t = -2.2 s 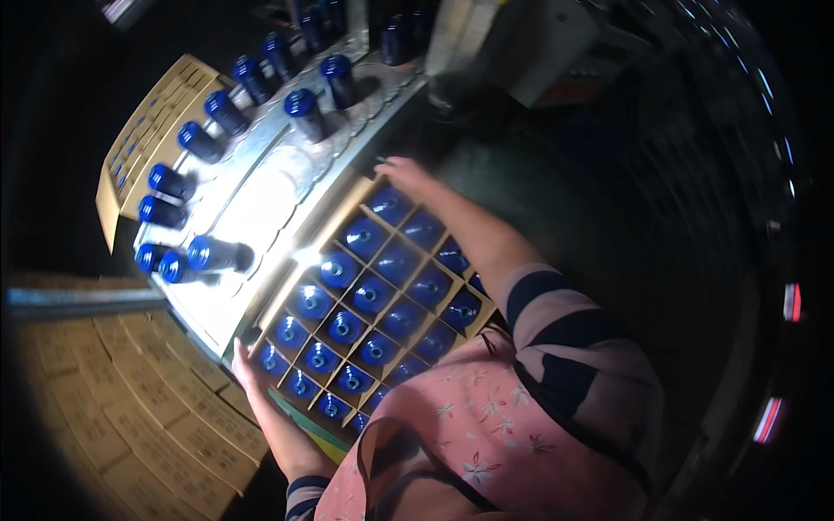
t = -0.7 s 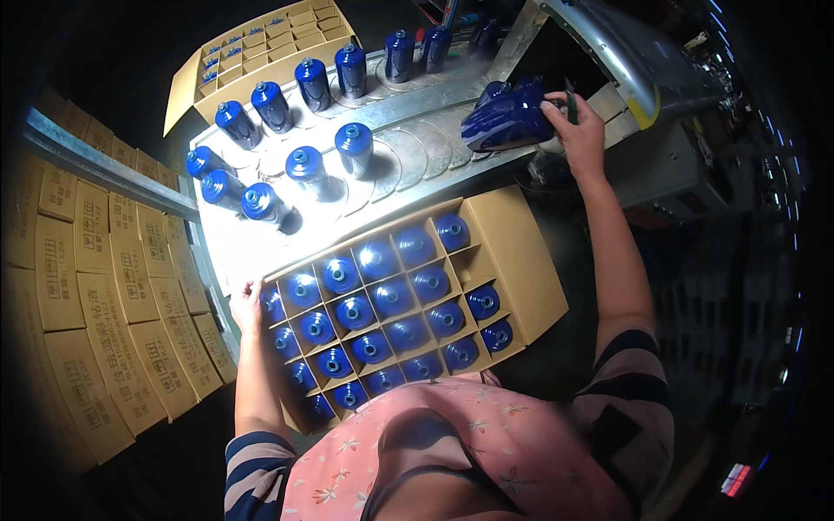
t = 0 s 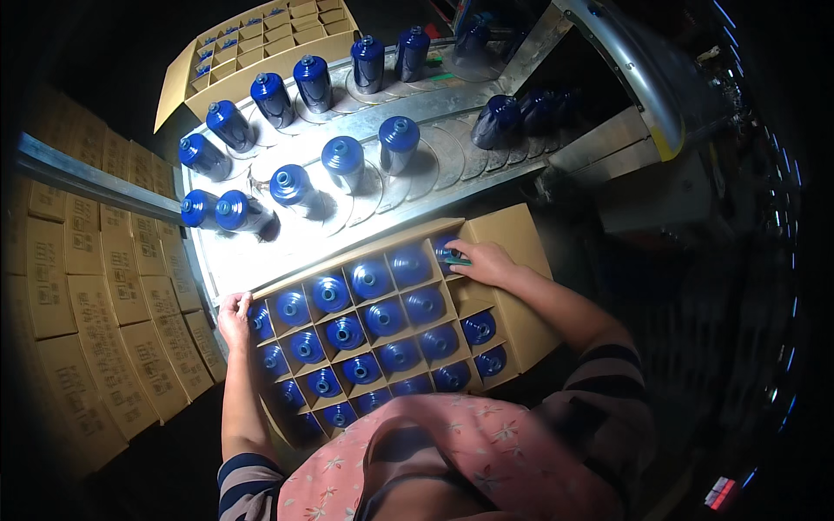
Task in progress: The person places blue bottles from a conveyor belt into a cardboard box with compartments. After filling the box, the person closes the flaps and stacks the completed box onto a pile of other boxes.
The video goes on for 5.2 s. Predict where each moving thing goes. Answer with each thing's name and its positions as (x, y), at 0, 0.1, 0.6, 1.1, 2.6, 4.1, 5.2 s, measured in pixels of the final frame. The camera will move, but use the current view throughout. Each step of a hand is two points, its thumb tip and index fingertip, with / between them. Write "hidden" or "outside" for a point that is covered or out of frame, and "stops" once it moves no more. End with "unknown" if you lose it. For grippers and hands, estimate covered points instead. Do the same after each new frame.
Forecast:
cardboard box with dividers: (374, 332) (380, 335) (381, 338) (386, 334) (405, 328) (389, 341) (385, 359)
small green knife: (456, 259) (457, 261) (598, 154) (529, 97) (506, 276) hidden (519, 297)
blue bottle: (448, 250) (453, 255) (531, 181) (515, 116) hidden hidden hidden
blue bottle: hidden hidden hidden hidden (450, 147) (436, 210) (436, 210)
left hand: (248, 296)/(246, 300) (255, 300)/(253, 304) (254, 302)/(251, 305) (256, 302)/(254, 304) (417, 128)/(417, 114) (205, 346)/(193, 336) (272, 370)/(272, 371)
right hand: (454, 263)/(454, 251) (454, 267)/(456, 255) (570, 158)/(570, 150) (518, 97)/(525, 95) (504, 275)/(500, 276) (502, 284)/(500, 282) (515, 295)/(516, 291)

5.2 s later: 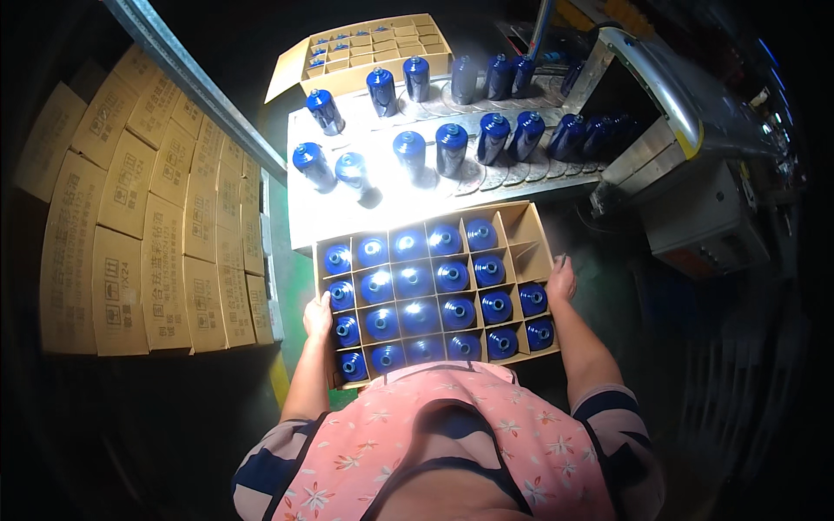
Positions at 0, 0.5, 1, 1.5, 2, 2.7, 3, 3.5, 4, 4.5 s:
cardboard box with dividers: (437, 297) (435, 300) (441, 302) (434, 296) (438, 275) (434, 286) stops
small green knife: (562, 262) (558, 262) (571, 265) (559, 261) (565, 251) (561, 257) (559, 259) (556, 264) (432, 218) (450, 191)
blue bottle: (444, 240) (444, 240) (444, 240) (444, 240) (444, 240) (444, 240) (444, 240) (444, 240) (445, 232) (459, 222)
left hand: (327, 293)/(324, 299) (326, 298)/(322, 301) (332, 298)/(328, 304) (329, 294)/(324, 299) (338, 260)/(332, 245) (337, 278)/(336, 257) (336, 284)/(335, 265) (323, 258)/(309, 242) (322, 237)/(312, 228) (321, 238)/(316, 233)
right hand: (558, 258)/(560, 258) (555, 260)/(555, 261) (566, 265)/(565, 266) (555, 256)/(555, 258) (562, 248)/(560, 250) (546, 250)/(549, 251) (553, 270)/(559, 263) (550, 263)/(549, 256) (433, 226)/(434, 217) (441, 198)/(444, 190)

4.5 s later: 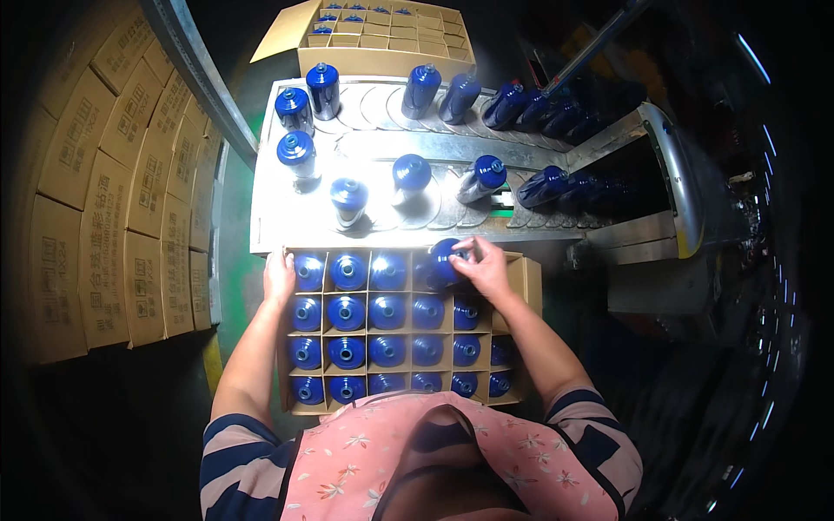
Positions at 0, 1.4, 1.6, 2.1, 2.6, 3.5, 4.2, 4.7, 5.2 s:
small green knife: (463, 254) (524, 215) (550, 271) (543, 308) (535, 283) (548, 182) (522, 163) (555, 183) (533, 286)
blue bottle: (443, 263) (483, 183) (483, 183) (483, 183) (483, 183) (483, 183) hidden hidden hidden
blue bottle: hidden (319, 188) (319, 188) (319, 188) (319, 188) (319, 188) (520, 172) (544, 182) (544, 182)
blue bottle: (306, 313) (306, 313) (306, 313) (306, 313) (306, 313) hidden hidden hidden (330, 281)
left hand: (289, 256)/(283, 246) (287, 259)/(281, 248) (295, 261)/(281, 249) (298, 337)/(286, 321) (333, 329)/(328, 312) (339, 303)/(329, 286) (337, 292)/(330, 278) (308, 315)/(300, 294) (303, 270)/(300, 240)
right hand: (450, 259)/(455, 250) (514, 211)/(507, 207) (542, 268)/(537, 263) (539, 306)/(538, 298) (530, 282)/(531, 272) (535, 183)/(541, 168) (513, 167)/(519, 158) (549, 179)/(547, 173) (527, 282)/(535, 264)

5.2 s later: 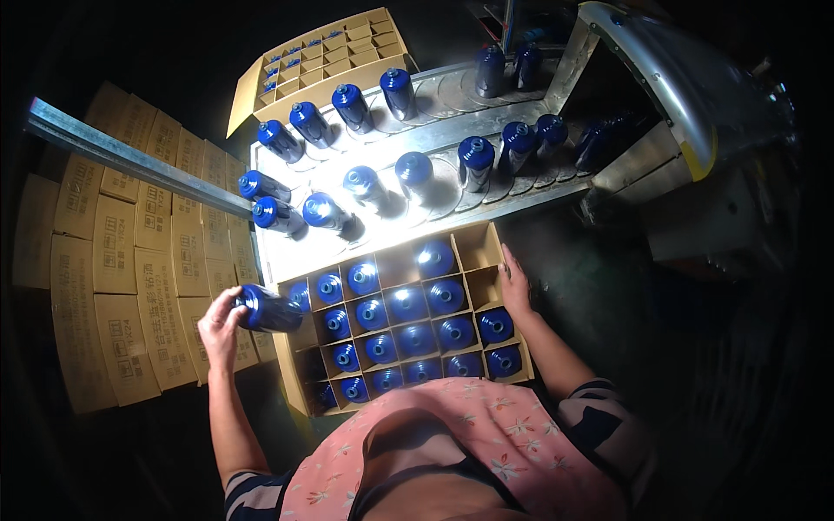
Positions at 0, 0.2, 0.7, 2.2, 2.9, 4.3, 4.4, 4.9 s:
cardboard box with dividers: (395, 323) (394, 324) (405, 313) (404, 294) (401, 311) (394, 325) stops
small green knife: (507, 271) (504, 268) (500, 262) (491, 248) (491, 261) (506, 270) stops
blue bottle: (270, 310) (254, 180) (403, 74) (311, 125) stops
blue bottle: (318, 366) (318, 366) hidden hidden hidden (297, 346) (267, 321) (336, 102)
blue bottle: hidden hidden hidden (452, 135) (518, 141) stops
left hand: (241, 308)/(234, 288) (206, 187)/(199, 158) (402, 58)/(395, 50) (448, 139)/(451, 124) (350, 238)/(350, 224) (281, 356)/(274, 343) (238, 332)/(229, 315) (312, 81)/(305, 74)
right hand: (499, 268)/(504, 245) (497, 269)/(503, 243) (496, 261)/(499, 234) (487, 254)/(496, 224) (486, 264)/(495, 237) (498, 272)/(506, 246) (499, 271)/(505, 247) (497, 266)/(499, 245)

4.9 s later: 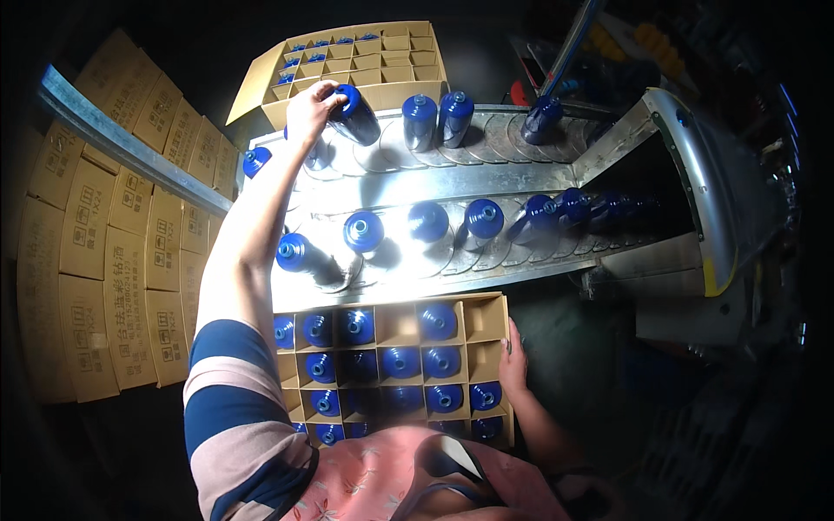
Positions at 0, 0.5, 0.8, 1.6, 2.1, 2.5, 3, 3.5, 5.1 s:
cardboard box with dividers: (380, 378) (379, 367) (384, 366) (379, 370) (381, 382) (396, 387) (383, 382) (385, 361) (388, 387)
blue bottle: (314, 151) (314, 151) (314, 151) (314, 151) (314, 151) (314, 151) (314, 151) (314, 151) (477, 242)
blue bottle: (352, 115) (349, 131) (271, 153) (271, 153) (271, 153) (271, 153) (271, 153) (271, 153) hidden
blue bottle: (437, 319) (437, 319) (437, 319) (437, 319) (437, 319) (446, 325) (414, 135) (408, 115) (317, 161)
blue bottle: (455, 117) (455, 117) (410, 115) (449, 120) stops
left hand: (346, 97)/(338, 85) (358, 94)/(354, 76) (410, 102)/(409, 88) (363, 215)/(368, 210) (406, 345)/(407, 325) (442, 341)/(451, 325) (381, 119)/(388, 85) (410, 102)/(404, 90) (478, 226)/(474, 206)

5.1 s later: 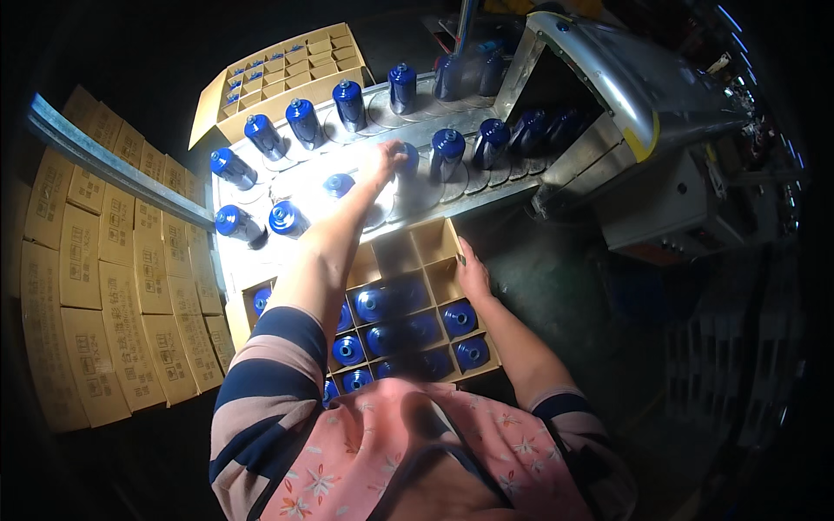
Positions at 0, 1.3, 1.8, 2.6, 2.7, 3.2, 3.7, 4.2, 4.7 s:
cardboard box with dividers: (365, 326) (376, 343) (383, 343) (308, 352) (312, 354) (296, 354) (293, 328) stops
small green knife: (461, 259) (486, 265) (496, 263) (294, 356) (259, 359) (234, 342) (228, 326) (236, 328) (321, 379)
left hand: (406, 157)/(400, 144) (288, 391)/(277, 380) (294, 388)/(285, 378) (225, 390)/(230, 374) (198, 380)/(204, 369) (146, 362)/(144, 355) (157, 327)/(158, 324) (187, 266)/(193, 265) (205, 317)/(211, 320)
right hand: (459, 264)/(463, 237) (491, 275)/(489, 252) (493, 268)/(493, 247) (287, 354)/(288, 339) (252, 356)/(254, 343) (230, 351)/(234, 334) (224, 336)/(229, 323) (228, 320)/(239, 320) (319, 377)/(325, 368)

